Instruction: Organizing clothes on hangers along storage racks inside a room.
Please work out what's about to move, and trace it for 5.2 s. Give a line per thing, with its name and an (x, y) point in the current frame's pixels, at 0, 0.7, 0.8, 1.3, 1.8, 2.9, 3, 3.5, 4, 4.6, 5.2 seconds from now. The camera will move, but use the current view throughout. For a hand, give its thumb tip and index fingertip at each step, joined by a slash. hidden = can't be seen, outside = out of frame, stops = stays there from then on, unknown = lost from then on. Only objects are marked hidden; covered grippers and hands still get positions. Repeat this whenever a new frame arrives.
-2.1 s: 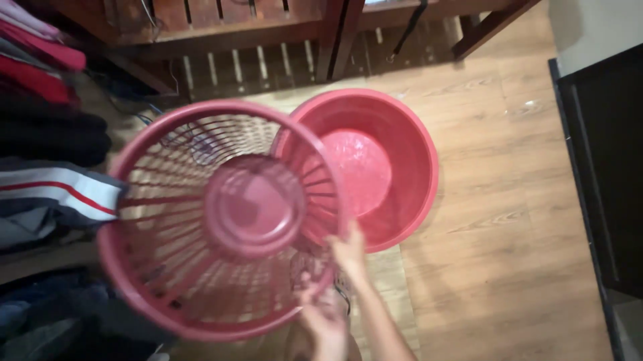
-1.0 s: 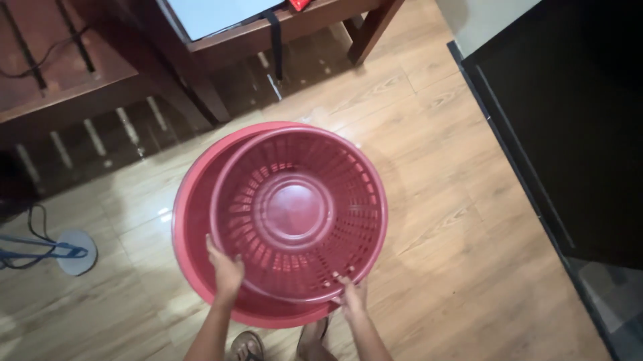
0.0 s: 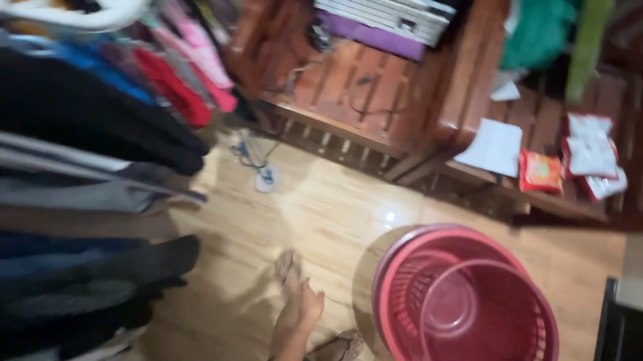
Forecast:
round pale fabric pad: (265, 179) (265, 179) (265, 179) (265, 179) (252, 157) hidden hidden (179, 1) (180, 4) hidden hidden
left hand: (325, 288)/(308, 271) (256, 155)/(254, 149) (250, 156)/(249, 150) (269, 200)/(268, 196) (253, 178)/(253, 176) outside outside outside outside (197, 11)/(178, 0) outside
right hand: (429, 348)/(431, 340) (313, 167)/(309, 164) (298, 164)/(295, 163) (278, 186)/(267, 181) (267, 162)/(262, 158) outside outside outside outside (202, 30)/(195, 21) outside

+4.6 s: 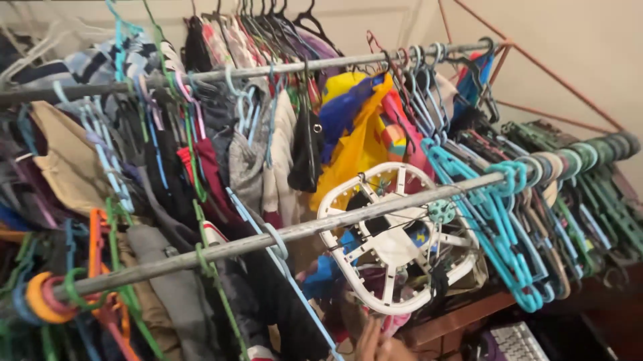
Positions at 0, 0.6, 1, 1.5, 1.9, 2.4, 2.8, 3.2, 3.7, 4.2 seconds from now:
black garment on black hanger: (306, 140) (306, 140) (306, 140) (312, 119) (326, 123) (338, 138) (348, 35) outside (297, 0) outside
cream garment on blue hanger: (281, 160) (281, 160) (281, 160) (289, 137) stops
left hand: (383, 342)/(377, 321) (344, 187)/(339, 167) (257, 120)/(251, 119) (305, 126)/(296, 130) (321, 118)/(309, 96) (360, 121)/(336, 100) outside outside (306, 11)/(305, 7) (324, 10)/(327, 3)
right hand: (372, 336)/(373, 318) (352, 197)/(342, 187) (287, 138)/(284, 124) (307, 140)/(310, 141) (329, 149)/(331, 153) (364, 159)/(357, 145) (468, 29)/(453, 10) outside (306, 9)/(306, 2) (339, 14)/outside

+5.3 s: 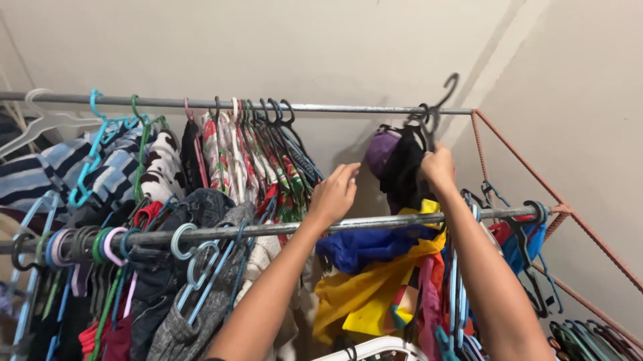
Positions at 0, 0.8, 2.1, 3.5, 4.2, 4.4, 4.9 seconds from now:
black garment on black hanger: (409, 165) (292, 151) (389, 147) (341, 125) (333, 174) (274, 172) (309, 165)
purple garment on black hanger: (382, 152) (419, 154) stops
red-green floral clothes on dark hangers: (284, 165) (284, 165) (357, 156) (385, 148) stops
pale patterned clothes on white hanger: (244, 160) (244, 160) (244, 160) (290, 151) (339, 187) (327, 180) (314, 174)
left hand: (353, 177)/(357, 163) (322, 139)/(305, 135) (419, 147)/(400, 137) (360, 137)/(358, 131) (344, 138)/(335, 119) (303, 161)/(285, 145) (320, 156)/(308, 143)
right hand: (432, 154)/(435, 144) (323, 168)/(320, 153) (416, 175)/(406, 160) (346, 148)/(350, 141) (378, 155)/(361, 155) (366, 157)/(367, 154) (332, 163)/(344, 143)

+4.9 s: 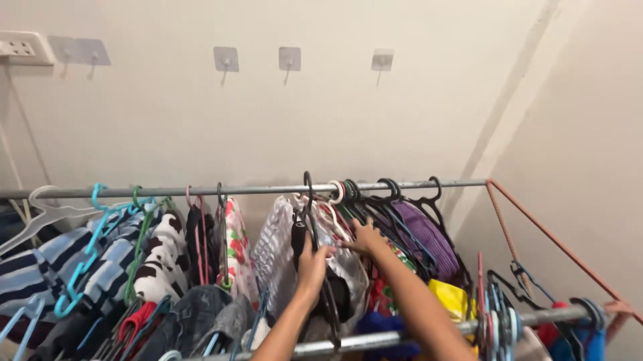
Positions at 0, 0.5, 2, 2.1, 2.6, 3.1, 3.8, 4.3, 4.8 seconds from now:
black garment on black hanger: (313, 256) (287, 259) (310, 268) (340, 273) (356, 277) (266, 278) (173, 266) (186, 266) (268, 264)
pale patterned clothes on white hanger: (321, 261) (337, 258) (385, 250) stops
dark and pink floral clothes on hangers: (216, 246) (216, 246) (251, 240) (273, 242) (313, 253) stops
blue striped garment on white hanger: (35, 276) (35, 276) (35, 276) (35, 276) (35, 276) (35, 276) (60, 258) (112, 236) (153, 232)
blue checked garment on turquoise hanger: (106, 259) (106, 259) (106, 259) (106, 259) (106, 259) (106, 259) (106, 259) (132, 233) (175, 236)
cow-print garment on green hanger: (163, 259) (163, 259) (163, 259) (163, 259) (163, 259) (163, 259) (163, 259) (144, 242) (178, 256)
left hand: (327, 246)/(312, 228) (307, 241)/(287, 223) (310, 241)/(311, 241) (339, 245)/(341, 244) (354, 273)/(347, 250) (130, 266)/(120, 261) (39, 262)/(6, 244) (104, 247)/(101, 236) (188, 254)/(185, 245)
right hand: (342, 246)/(355, 221) (378, 230)/(395, 226) (301, 230)/(299, 232) (332, 231)/(330, 235) (347, 244)/(341, 241) (239, 255)/(243, 243) (186, 255)/(192, 248) (201, 247)/(207, 245) (266, 242)/(277, 236)

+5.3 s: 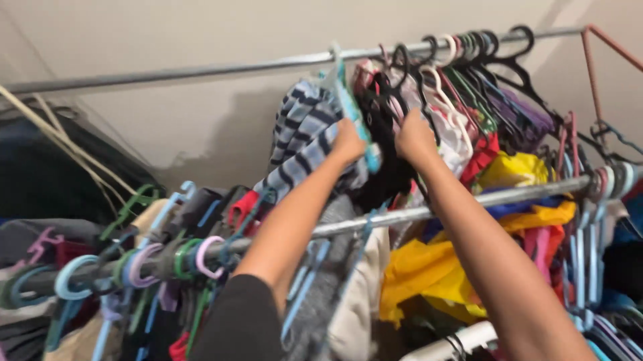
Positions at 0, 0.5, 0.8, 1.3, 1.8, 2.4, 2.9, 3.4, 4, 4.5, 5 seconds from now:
black garment on black hanger: (387, 150) (399, 137) (392, 138) (393, 142) (417, 128) (311, 72) (276, 142) (293, 138) (285, 170) stops
blue striped garment on white hanger: (301, 130) (291, 130) (297, 134) (294, 131) (296, 140) (322, 183) stops
cow-print garment on green hanger: (304, 143) (378, 133) (378, 133) (378, 133) (378, 133) hidden hidden hidden hidden hidden hidden
gray garment on light blue hanger: (313, 276) (313, 276) (313, 276) (313, 276) (313, 276) (313, 276) (313, 276) (313, 276) (328, 274) (348, 280) outside
left hand: (361, 138)/(350, 124) (317, 146)/(311, 144) (332, 136)/(318, 127) (326, 146)/(310, 127) (334, 158)/(320, 156) (275, 58)/(258, 40) (279, 159)/(258, 140) (279, 158)/(278, 156) (321, 222)/(316, 218) (335, 264)/(326, 239) (350, 276)/(354, 270)
right hand: (398, 135)/(408, 124) (413, 107)/(422, 106) (408, 112)/(419, 110) (413, 114)/(420, 97) (456, 87)/(456, 66) outside (304, 117)/(302, 111) (301, 122)/(297, 111) (326, 284)/(343, 263) (332, 271)/(334, 268) outside

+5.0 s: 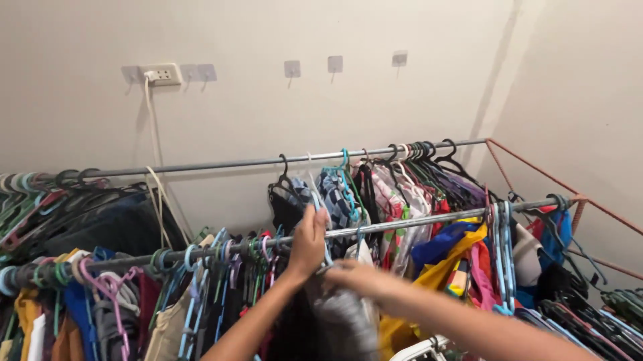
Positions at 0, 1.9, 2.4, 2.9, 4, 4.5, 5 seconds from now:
gray garment on light blue hanger: (340, 296) (272, 170) (239, 176) stops
blue jeans on blue hanger: (288, 227) (288, 227) (288, 227) (314, 231) (209, 249) (217, 239) (211, 233)
left hand: (323, 211)/(326, 217) (295, 193)/(285, 186) (292, 195)/(288, 198) (305, 259)/(311, 252) (200, 285)/(193, 267) (232, 279)/(226, 248) (228, 270)/(210, 256)
right hand: (329, 280)/(326, 285) (293, 180)/(295, 162) (299, 175)/(296, 165) (312, 276)/(321, 264) (228, 308)/(230, 282) (250, 298)/(239, 278) (246, 296)/(238, 278)

